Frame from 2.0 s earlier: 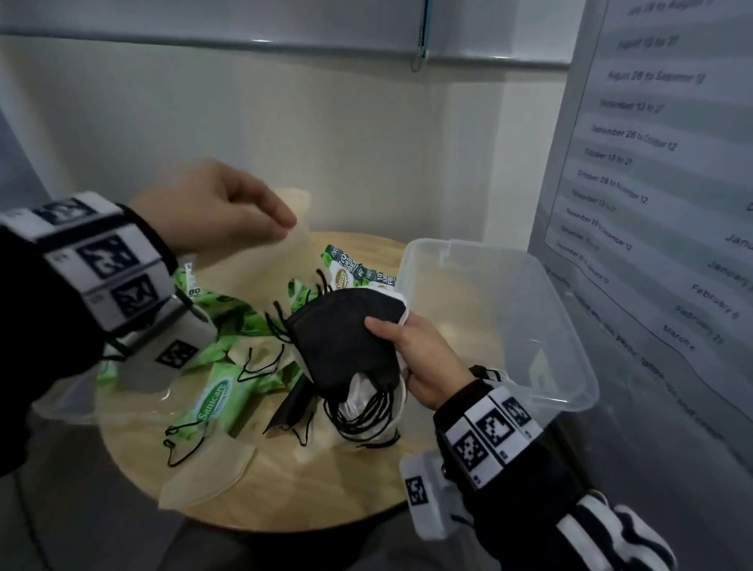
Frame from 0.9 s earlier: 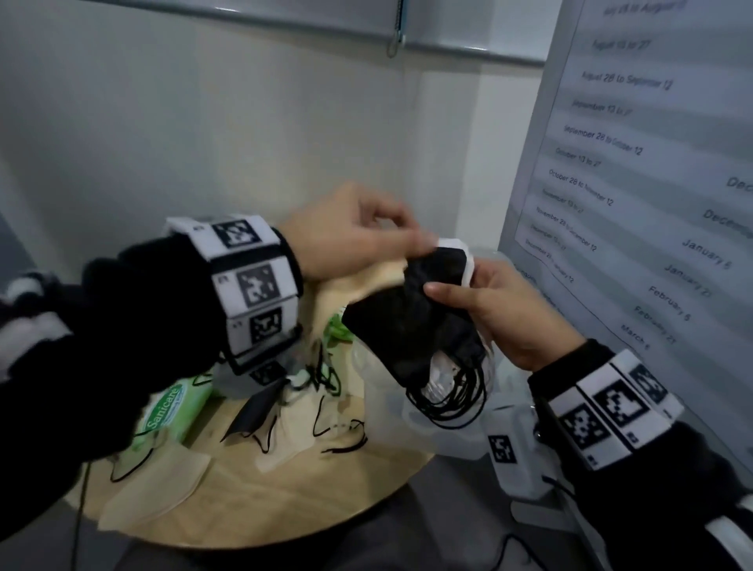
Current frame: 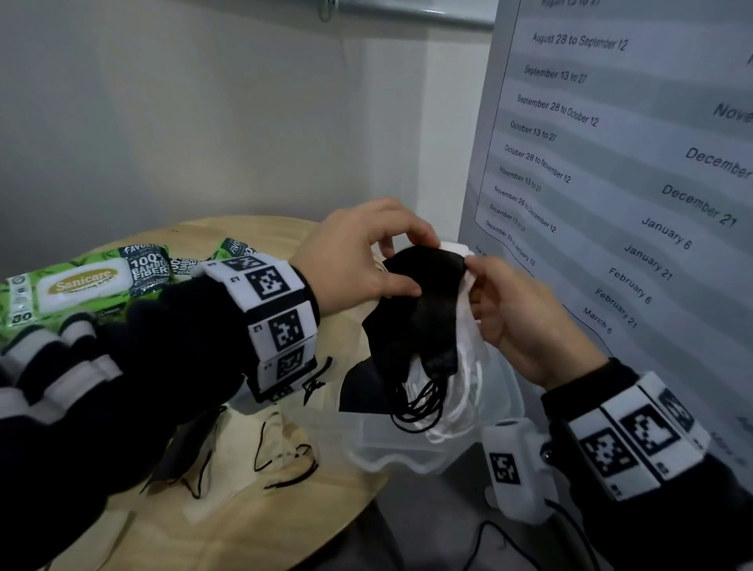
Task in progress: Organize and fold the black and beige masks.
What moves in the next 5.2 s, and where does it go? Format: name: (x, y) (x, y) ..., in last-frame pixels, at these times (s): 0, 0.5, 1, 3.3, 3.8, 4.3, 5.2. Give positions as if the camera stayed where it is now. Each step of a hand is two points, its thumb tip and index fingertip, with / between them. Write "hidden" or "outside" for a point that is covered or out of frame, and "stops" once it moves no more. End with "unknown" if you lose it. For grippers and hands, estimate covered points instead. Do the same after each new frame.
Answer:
stack of black masks: (418, 312) (424, 316) (429, 325) hidden hidden (378, 415) (354, 315)
stack of white masks: (464, 336) (473, 338) (480, 328) (517, 294) (511, 296) (507, 291) (520, 281)
stack of beige masks: (341, 330) (350, 329) (352, 330) hidden hidden hidden (293, 293)
small bunch of black masks: (362, 389) (362, 389) (362, 389) (362, 389) (362, 389) (378, 412) (352, 319)
left hand: (424, 291)/(441, 245) (434, 286)/(443, 252) (443, 286)/(449, 248) unknown
right hand: (461, 260)/(441, 280) (467, 260)/(440, 270) (459, 267)/(446, 279) (548, 268)/(535, 273) (543, 273)/(536, 276) (539, 267)/(525, 266) (568, 255)/(559, 266)

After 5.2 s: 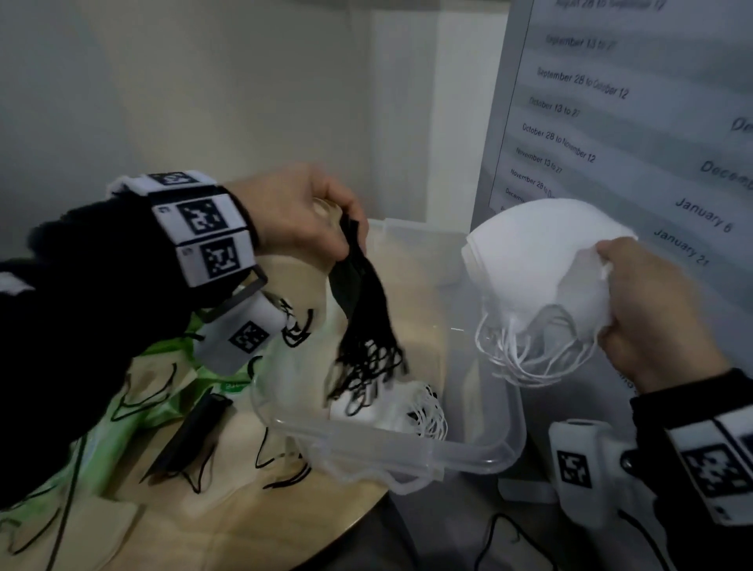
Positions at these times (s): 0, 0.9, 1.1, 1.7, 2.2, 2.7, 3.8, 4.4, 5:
stack of black masks: (365, 306) (370, 311) (379, 303) (396, 253) (379, 256) (383, 301) (362, 241) (376, 324) (395, 403)
stack of beige masks: (300, 283) (278, 284) (294, 281) (291, 321) (255, 332) hidden (264, 286) (197, 289) (157, 322)
left hand: (349, 260)/(373, 251) (350, 227)/(355, 204) (356, 221)/(367, 187) (336, 311)/(351, 171) (308, 285)/(331, 222) (307, 375)/(337, 233) (339, 246)/(340, 227) (238, 207)/(217, 242) (178, 278)/(178, 284)
right hand: (597, 241)/(588, 252) (362, 219)/(335, 243) (345, 231)/(326, 233) (370, 223)/(355, 215) (349, 235)/(331, 222) (333, 244)/(326, 237) (433, 273)/(419, 223) (370, 322)/(375, 321) (372, 388)/(408, 384)

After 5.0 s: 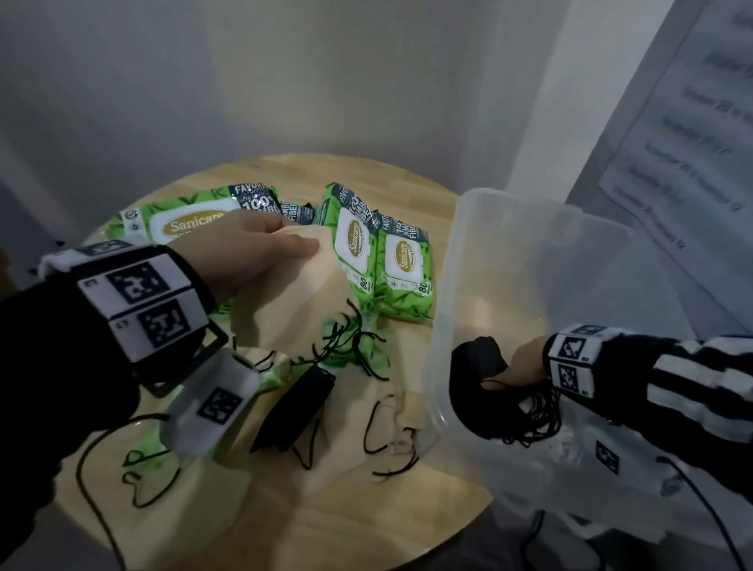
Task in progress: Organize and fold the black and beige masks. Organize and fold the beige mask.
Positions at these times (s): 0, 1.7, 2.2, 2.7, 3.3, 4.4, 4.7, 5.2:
stack of black masks: (488, 394) (521, 415) stops
stack of beige masks: (292, 294) (512, 275) (525, 283) (450, 382) (515, 354) (522, 451) (501, 387) (493, 367)
beige mask with black loops: hidden hidden (362, 300) hidden (412, 460) (419, 498) (350, 409) (309, 281)
left hand: (317, 247)/(314, 253) (401, 357)/(397, 340) (367, 298)/(356, 285) unknown
right hand: (481, 382)/(514, 380) (521, 235)/(511, 231) (539, 258)/(524, 235) (472, 343)/(470, 359) (520, 361)/(474, 318) (461, 396)/(438, 420) (498, 336)/(517, 394) (527, 320)/(509, 337)

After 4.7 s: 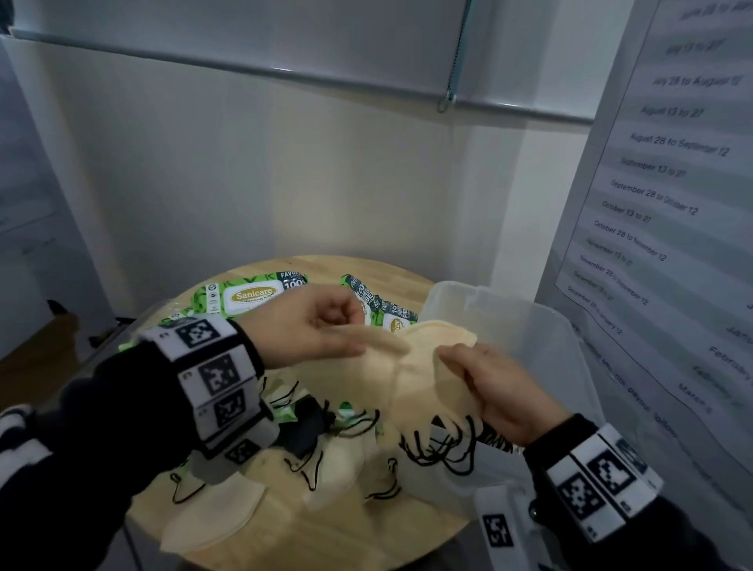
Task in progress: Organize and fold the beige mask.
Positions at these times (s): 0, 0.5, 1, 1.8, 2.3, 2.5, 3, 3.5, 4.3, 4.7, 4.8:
stack of beige masks: (433, 377) (425, 360) (386, 341) (386, 366) (402, 360) (419, 356) (450, 349) (416, 368) (443, 358) (427, 369) (429, 369)
beige mask with black loops: (347, 371) (331, 313) (352, 350) hidden hidden hidden hidden hidden hidden hidden hidden
beige mask with black loops: (214, 513) (214, 513) (214, 513) (216, 512) (253, 436) (261, 432) (257, 367) (300, 267) (381, 401) (384, 390) (372, 378)
beige mask with black loops: (280, 384) (280, 384) (280, 384) (280, 384) (280, 384) (288, 385) (272, 363) (321, 340) (329, 301) (333, 281) (311, 271)
left hand: (370, 350)/(360, 334) (317, 279)/(341, 285) (376, 311)/(387, 298) (222, 516)/(262, 474) (274, 413)/(265, 402) (274, 405)/(269, 387) (266, 329)/(272, 310) (322, 231)/(334, 219) (410, 361)/(407, 351) (320, 241)/(312, 204) (294, 223)/(294, 194)
right hand: (435, 353)/(436, 373) (443, 336)/(430, 341) (389, 314)/(403, 295) (384, 357)/(378, 342) (402, 349)/(395, 332) (417, 344)/(412, 331) (458, 326)/(449, 318) (430, 346)/(416, 338) (414, 349)/(394, 332) (419, 362)/(405, 340) (421, 361)/(409, 336)

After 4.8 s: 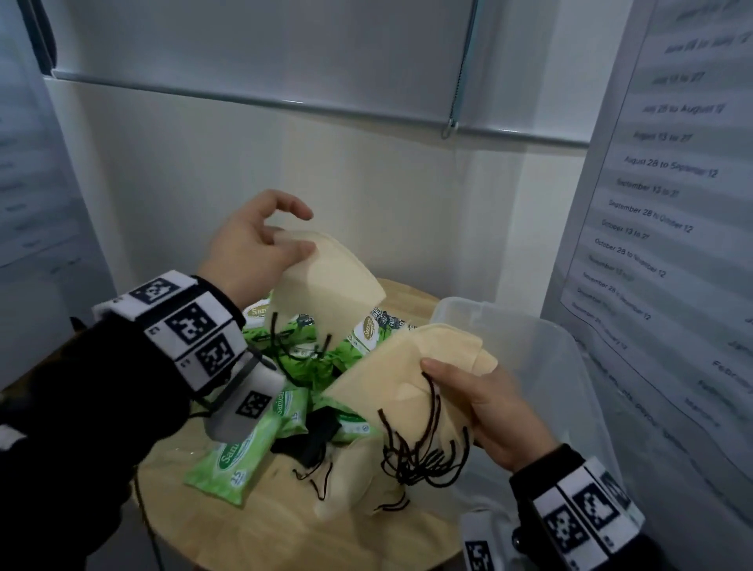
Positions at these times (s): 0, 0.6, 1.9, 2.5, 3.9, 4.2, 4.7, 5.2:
stack of beige masks: (435, 377) (449, 376) (488, 365) (479, 363) (434, 367) (427, 370) (431, 371) (414, 376)
beige mask with black loops: (382, 383) (386, 370) (440, 380) (422, 365) hidden hidden hidden hidden
beige mask with black loops: (327, 286) (291, 335) (407, 345) (382, 330) (342, 329) (340, 354) (380, 381) (398, 381)
left hand: (312, 244)/(312, 218) (321, 272)/(335, 277) (386, 305)/(385, 303) (365, 293)/(384, 298) (352, 281)/(329, 282) (378, 331)/(365, 314) (394, 328)/(392, 313) (423, 334)/(412, 323)
right hand: (427, 368)/(416, 347) (434, 366)/(428, 352) (455, 346)/(459, 339) (448, 348)/(456, 338) (435, 356)/(422, 341) (436, 347)/(423, 345) (427, 334)/(403, 336) (401, 363)/(397, 354)

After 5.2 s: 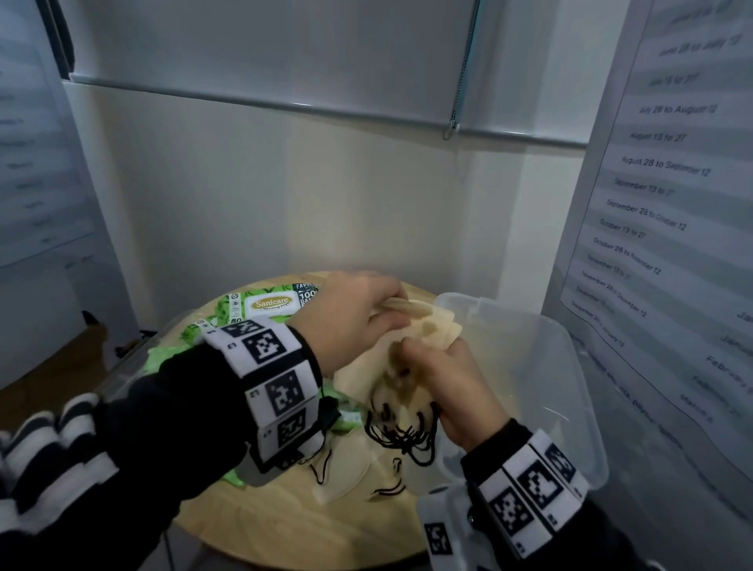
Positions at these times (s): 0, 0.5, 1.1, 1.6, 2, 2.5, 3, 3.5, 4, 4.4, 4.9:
stack of beige masks: (406, 359) (412, 398) (408, 371) (404, 352) (395, 349) (407, 339) (416, 334) (425, 329) (434, 344) (430, 352) (428, 346)
beige mask with black loops: (382, 347) (354, 285) (390, 379) (393, 356) (388, 355) hidden hidden hidden hidden hidden hidden
beige mask with black loops: (351, 465) (351, 465) (351, 465) (351, 465) (351, 465) (351, 465) (358, 473) (331, 371) (352, 339) (357, 375) (402, 375)
left hand: (413, 316)/(404, 308) (359, 221)/(362, 227) (420, 328)/(441, 326) (420, 317)/(416, 281) (404, 298)/(406, 295) (360, 374)/(373, 314) (361, 478)/(353, 446) (347, 367)/(343, 357) (378, 352)/(375, 337) (390, 348)/(376, 362) (413, 331)/(413, 304)
right hand: (394, 347)/(390, 338) (432, 346)/(404, 337) (401, 340)/(405, 319) (424, 302)/(395, 303) (387, 314)/(379, 304) (401, 323)/(399, 311) (413, 316)/(408, 310) (427, 309)/(422, 301) (418, 321)/(406, 316) (408, 340)/(405, 324) (411, 342)/(409, 324)

